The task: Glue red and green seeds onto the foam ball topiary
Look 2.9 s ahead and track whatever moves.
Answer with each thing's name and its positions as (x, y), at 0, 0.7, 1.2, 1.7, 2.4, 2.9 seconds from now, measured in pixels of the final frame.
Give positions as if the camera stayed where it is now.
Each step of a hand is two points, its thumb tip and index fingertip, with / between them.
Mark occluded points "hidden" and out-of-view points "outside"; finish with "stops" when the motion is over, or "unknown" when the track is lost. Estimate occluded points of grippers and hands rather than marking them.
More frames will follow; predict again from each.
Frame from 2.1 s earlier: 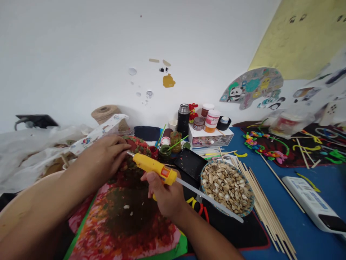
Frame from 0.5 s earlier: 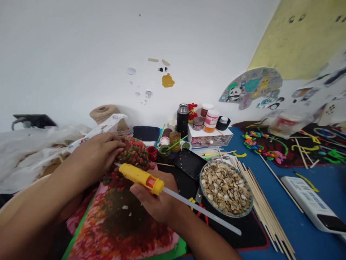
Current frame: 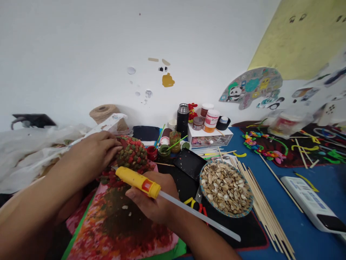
yellow hot glue gun: (138, 181) (132, 187) (132, 187) (133, 188) (130, 190) (131, 191)
left hand: (119, 145)/(121, 147) (113, 145)/(113, 150) (115, 146)/(116, 149) unknown
right hand: (126, 191)/(137, 198) (112, 206)/(138, 201) (115, 208)/(138, 200) (113, 209)/(137, 201) (109, 214)/(134, 200) (109, 214)/(134, 200)

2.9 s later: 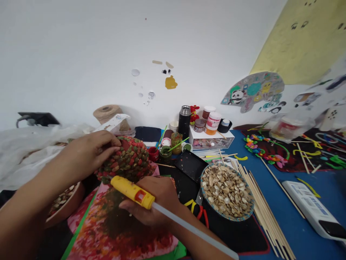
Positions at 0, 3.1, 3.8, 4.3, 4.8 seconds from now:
yellow hot glue gun: (133, 191) hidden (165, 157) stops
foam ball covered in red and green seeds: (125, 160) (103, 165) stops
twine-wrapped paper cup with sticks: hidden (134, 184) (141, 183) stops
left hand: (115, 146)/(118, 148) (116, 164)/(129, 170) (120, 173)/(128, 161) (121, 192)/(116, 192) unknown

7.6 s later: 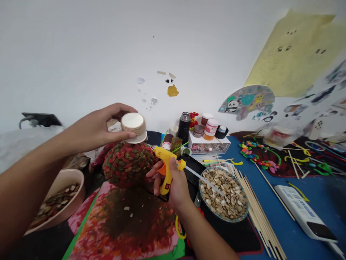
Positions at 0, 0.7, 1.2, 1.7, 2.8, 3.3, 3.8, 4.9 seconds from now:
left hand: (136, 133)/(135, 113) (132, 129)/(139, 116) (130, 126)/(139, 115) (131, 128)/(140, 116) (131, 127)/(138, 114) (131, 129)/(139, 115) (131, 132)/(139, 114) (127, 132)/(136, 118)

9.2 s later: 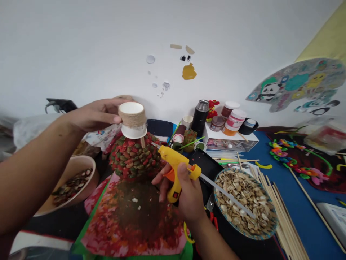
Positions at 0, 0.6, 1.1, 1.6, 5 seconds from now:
yellow hot glue gun: (178, 163) (177, 165) (175, 165) (173, 165) (152, 185)
twine-wrapped paper cup with sticks: hidden (130, 117) (132, 117) (128, 108) (135, 227)
right hand: (176, 160)/(161, 173) (173, 161)/(161, 173) (170, 161)/(159, 175) (168, 164)/(157, 177) (138, 195)/(140, 197)

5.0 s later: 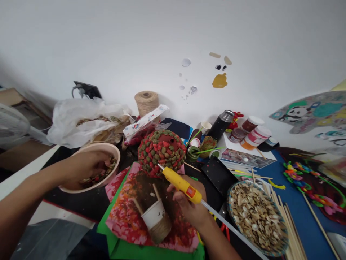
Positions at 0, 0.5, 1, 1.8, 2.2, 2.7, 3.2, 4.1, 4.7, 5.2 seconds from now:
yellow hot glue gun: (182, 185) (172, 190) (186, 180) (200, 172) (202, 172) (200, 172) (196, 172) (198, 173) (192, 177) (187, 181)
small painted seed shell: hidden hidden (132, 157) (172, 158) (179, 168) (188, 178) (185, 182) (175, 182) (164, 180) (159, 165)
right hand: (176, 193)/(166, 194) (160, 203)/(162, 196) (183, 187)/(170, 192) (209, 172)/(182, 181) (205, 175)/(182, 180) (195, 176)/(181, 181) (188, 175)/(178, 179) (202, 175)/(178, 179) (199, 180)/(173, 187) (188, 188)/(174, 200)

